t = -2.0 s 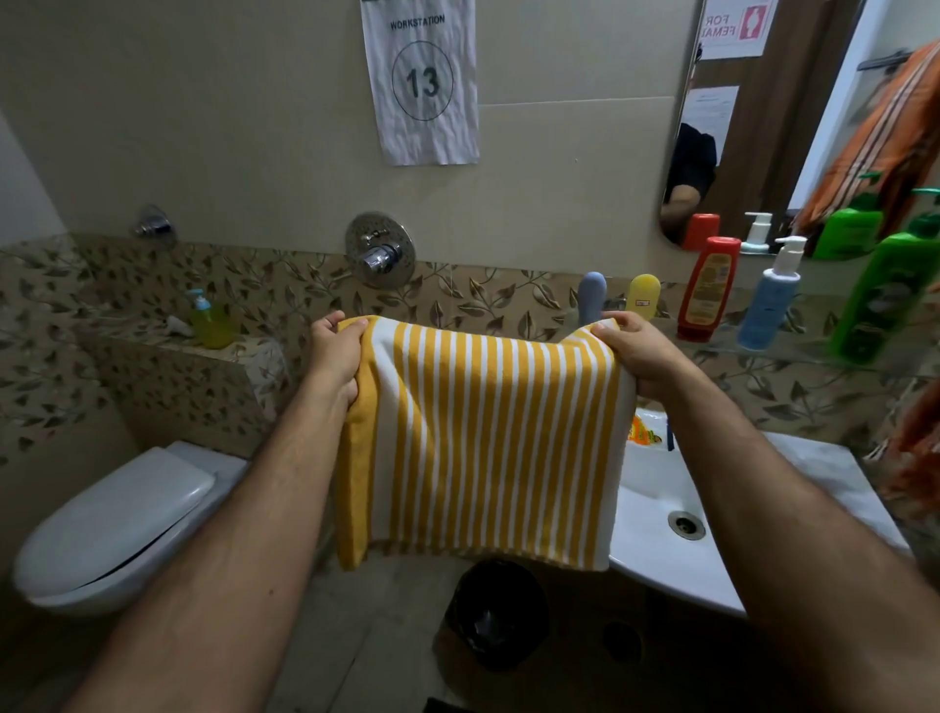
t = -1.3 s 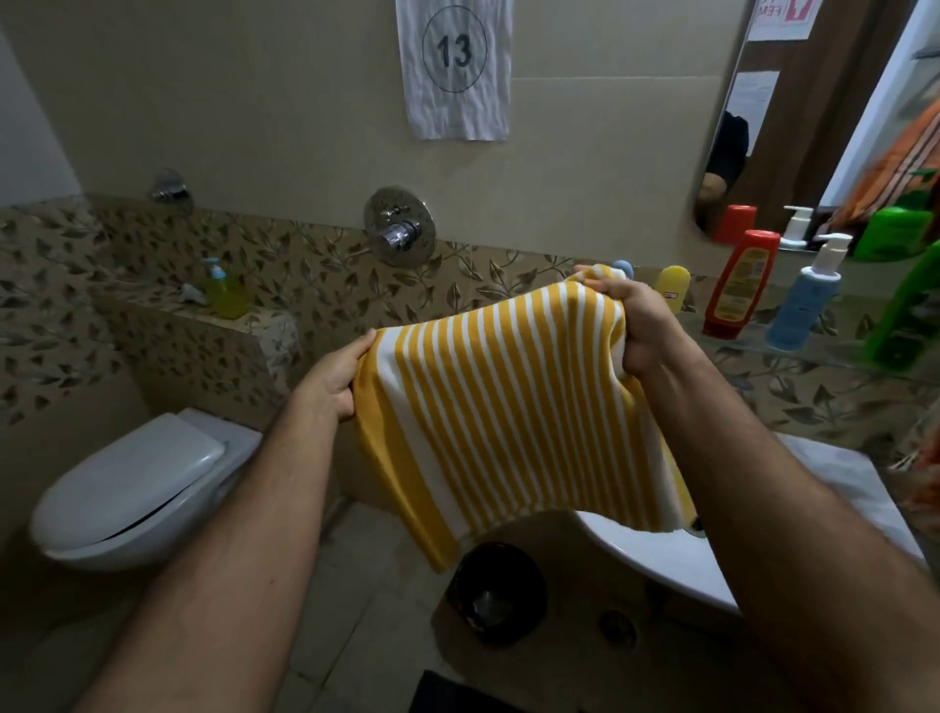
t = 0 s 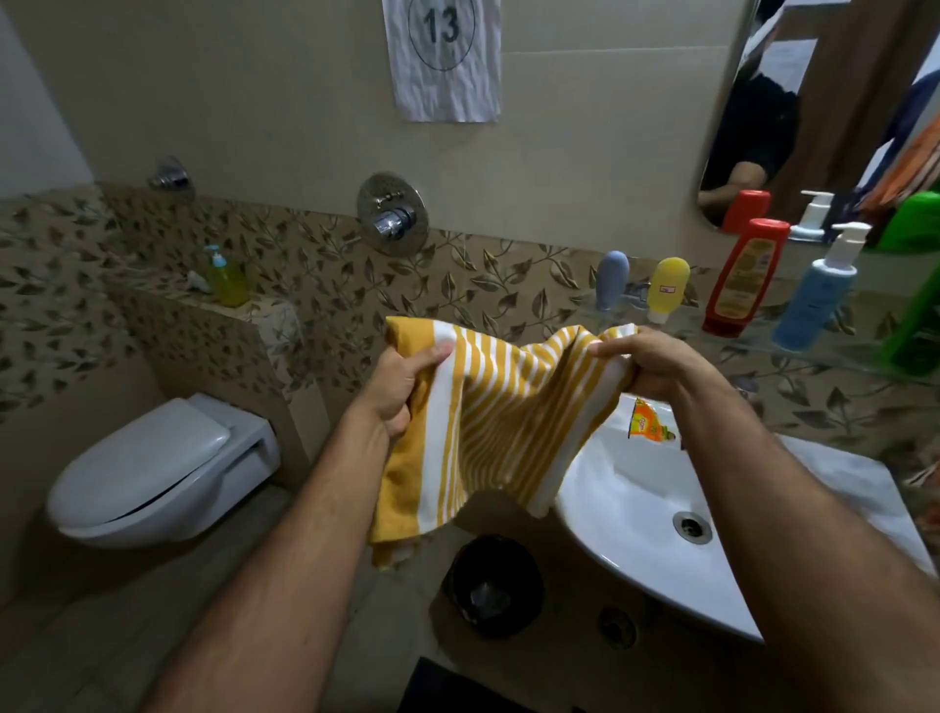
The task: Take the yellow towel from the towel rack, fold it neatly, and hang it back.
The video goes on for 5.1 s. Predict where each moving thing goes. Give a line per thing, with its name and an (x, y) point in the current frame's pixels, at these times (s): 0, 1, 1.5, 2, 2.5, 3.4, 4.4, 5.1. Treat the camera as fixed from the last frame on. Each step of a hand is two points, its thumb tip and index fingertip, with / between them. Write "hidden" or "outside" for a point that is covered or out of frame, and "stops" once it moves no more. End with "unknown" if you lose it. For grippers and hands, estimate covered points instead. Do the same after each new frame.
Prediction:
yellow and white striped towel: (492, 419) (511, 383) (510, 423) (490, 407) (480, 384) (513, 361) (528, 433) (512, 467)
left hand: (453, 346)/(454, 350) (390, 319)/(392, 320) (356, 374)/(399, 402) (382, 361)/(371, 365) (375, 349)/(344, 300) (393, 390)/(382, 383) (544, 335)/(558, 345) (484, 344)/(517, 372)
right hand: (585, 353)/(589, 343) (618, 334)/(600, 335) (584, 331)/(571, 343) (591, 349)/(603, 359) (601, 365)/(605, 309) (593, 255)/(586, 260) (553, 289)/(555, 299) (495, 356)/(485, 341)

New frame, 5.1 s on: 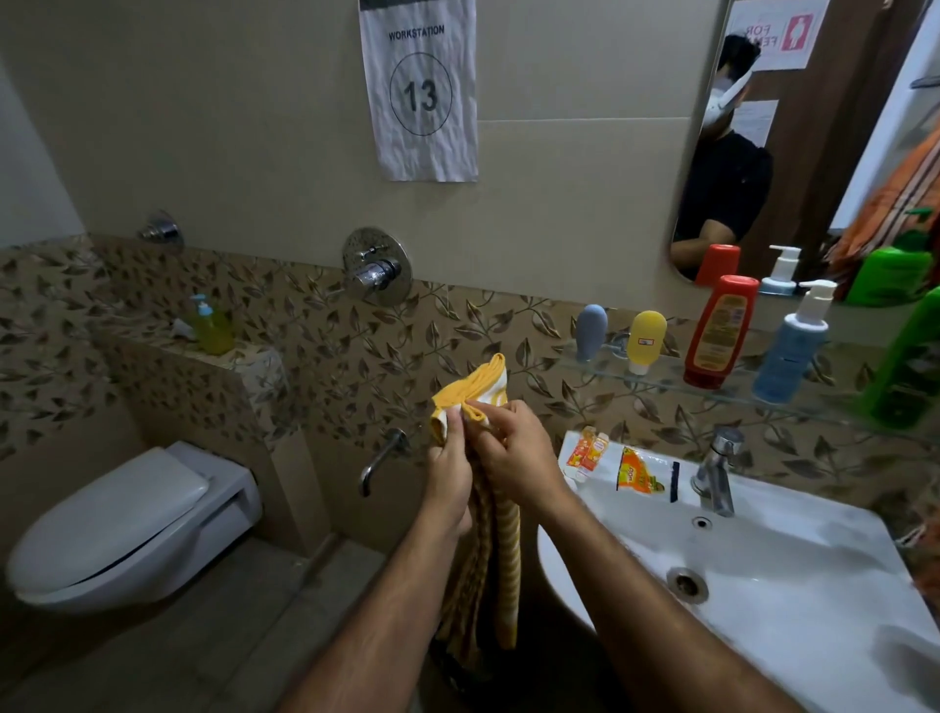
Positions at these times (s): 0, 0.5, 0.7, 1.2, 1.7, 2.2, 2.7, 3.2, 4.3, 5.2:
yellow and white striped towel: (489, 537) (483, 518) (492, 522) (486, 509) (488, 472) (478, 450) (514, 406) (626, 365) outside hidden
left hand: (459, 405)/(495, 431) (438, 402)/(449, 427) (462, 402)/(489, 444) (468, 396)/(483, 404) (435, 357)/(481, 367) (384, 332)/(448, 337) (492, 339)/(494, 333) (600, 292)/(595, 287) outside unknown
right hand: (469, 418)/(460, 402) (496, 400)/(498, 397) (479, 401)/(479, 396) (524, 354)/(487, 363) (514, 412)/(515, 383) (503, 348)/(510, 325) (589, 302)/(590, 275) (684, 291)/(690, 274) outside unknown

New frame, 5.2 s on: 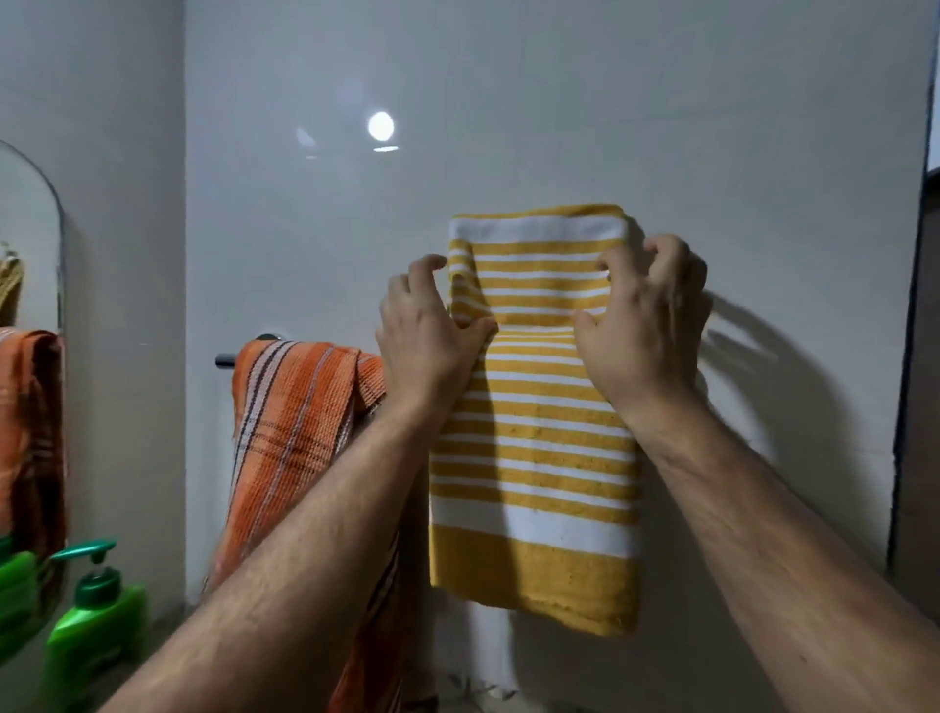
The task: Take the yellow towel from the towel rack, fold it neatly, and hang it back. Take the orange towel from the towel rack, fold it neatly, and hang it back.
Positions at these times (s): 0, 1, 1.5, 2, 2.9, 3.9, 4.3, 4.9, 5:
yellow and white striped towel: (535, 412) (524, 481) (520, 477) (537, 481) (572, 474) (599, 502) stops
orange plaid towel: (294, 448) (294, 448) (294, 448) (294, 448) (294, 448) (308, 649) (330, 625) (327, 708) outside
left hand: (491, 320)/(442, 263) (513, 316)/(480, 364) (512, 331)/(480, 371) (478, 383)/(455, 388) (518, 443)/(481, 447) (351, 451)/(259, 398) (329, 448)/(298, 425) (162, 495)/(258, 522) (136, 487)/(243, 514)
right hand: (600, 313)/(607, 272) (510, 402)/(527, 409) (507, 403)/(539, 369) (575, 413)/(593, 395) (577, 468)/(606, 459) (374, 437)/(392, 408) (344, 391)/(394, 392) (280, 507)/(262, 544) (276, 556)/(255, 583)

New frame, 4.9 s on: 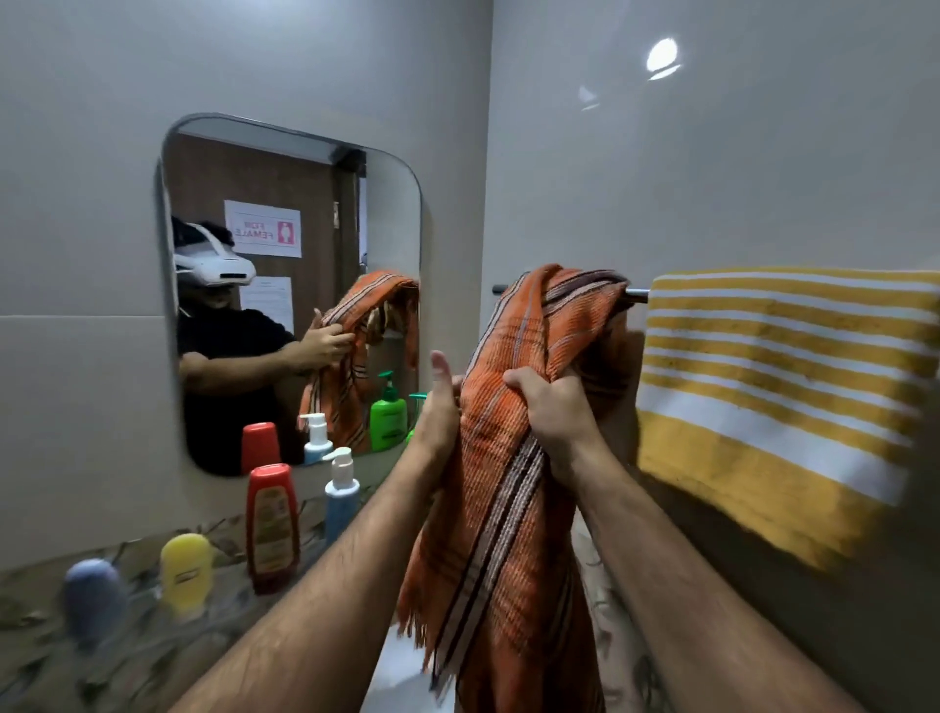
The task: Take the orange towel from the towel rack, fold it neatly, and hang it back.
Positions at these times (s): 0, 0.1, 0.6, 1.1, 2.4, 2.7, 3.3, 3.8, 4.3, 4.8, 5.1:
orange plaid towel: (507, 485) (498, 493) (417, 603) outside outside outside outside outside outside outside outside
left hand: (444, 350)/(496, 388) (434, 344)/(487, 379) (392, 437)/(410, 420) outside outside outside outside outside outside outside outside
right hand: (503, 373)/(490, 392) (493, 395)/(478, 403) (456, 425)/(454, 400) outside outside outside outside outside outside outside outside

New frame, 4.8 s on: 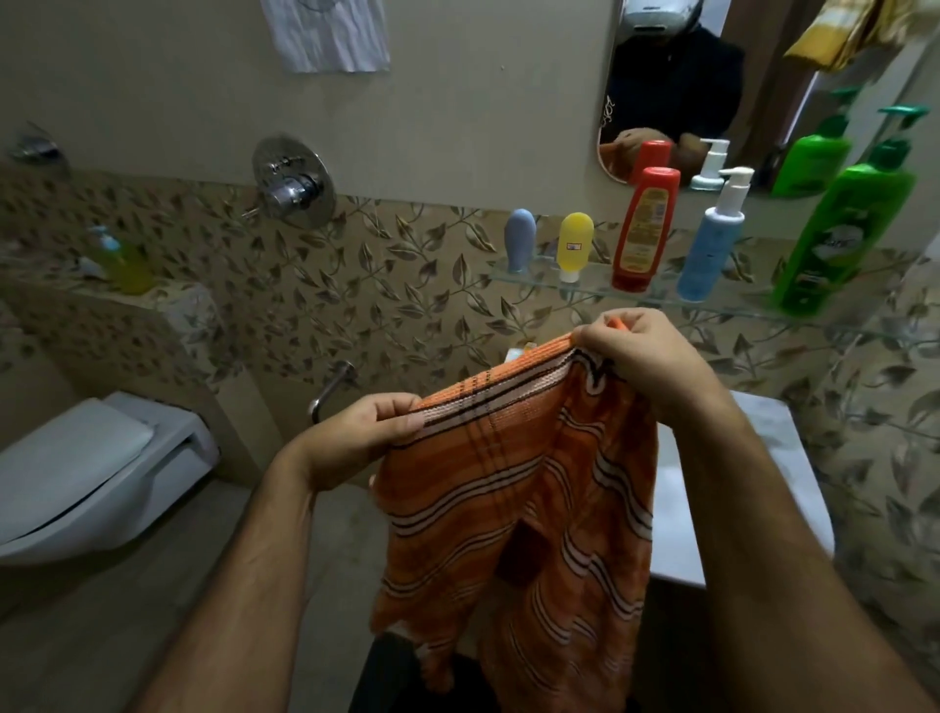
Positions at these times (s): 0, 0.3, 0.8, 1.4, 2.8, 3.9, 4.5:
orange plaid towel: (521, 507) (492, 516) (484, 523) (490, 490) (476, 506) (421, 534) (366, 571)
left hand: (436, 425)/(449, 421) (475, 419)/(456, 410) (410, 413)/(393, 414) (458, 383)/(446, 381) (442, 413)/(431, 363) (328, 409)/(326, 407) (386, 487)/(393, 472)
right hand: (568, 334)/(579, 353) (521, 354)/(543, 291) (549, 388)/(568, 388) (483, 395)/(494, 327) (449, 383)/(450, 391) (451, 457)/(471, 475) (381, 476)/(387, 483)

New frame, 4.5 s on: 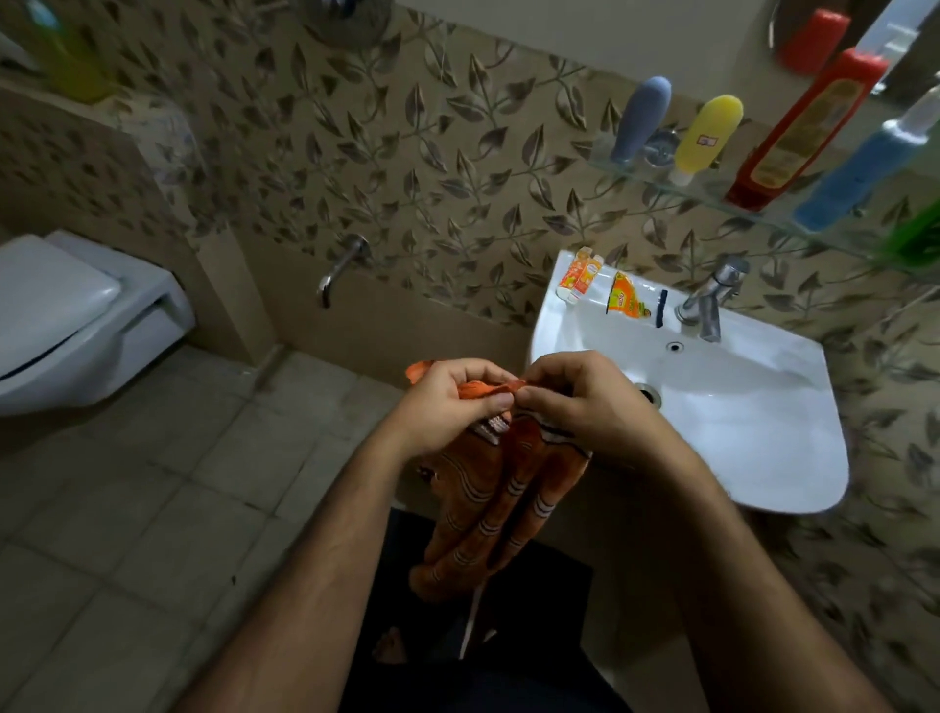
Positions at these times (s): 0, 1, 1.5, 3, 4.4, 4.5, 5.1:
orange plaid towel: (495, 485) (501, 490) (491, 464) (502, 480) (491, 485) (498, 481) (506, 468)
left hand: (509, 399)/(519, 384) (468, 371)/(460, 321) (480, 360)/(496, 354) (503, 377)/(516, 321) (514, 390)/(514, 382) (512, 382)/(511, 377) (496, 366)/(499, 357)
right hand: (515, 389)/(517, 396) (547, 363)/(546, 386) (523, 388)/(558, 410) (515, 357)/(515, 380) (532, 399)/(560, 412) (539, 420)/(562, 432) (554, 421)/(567, 413)

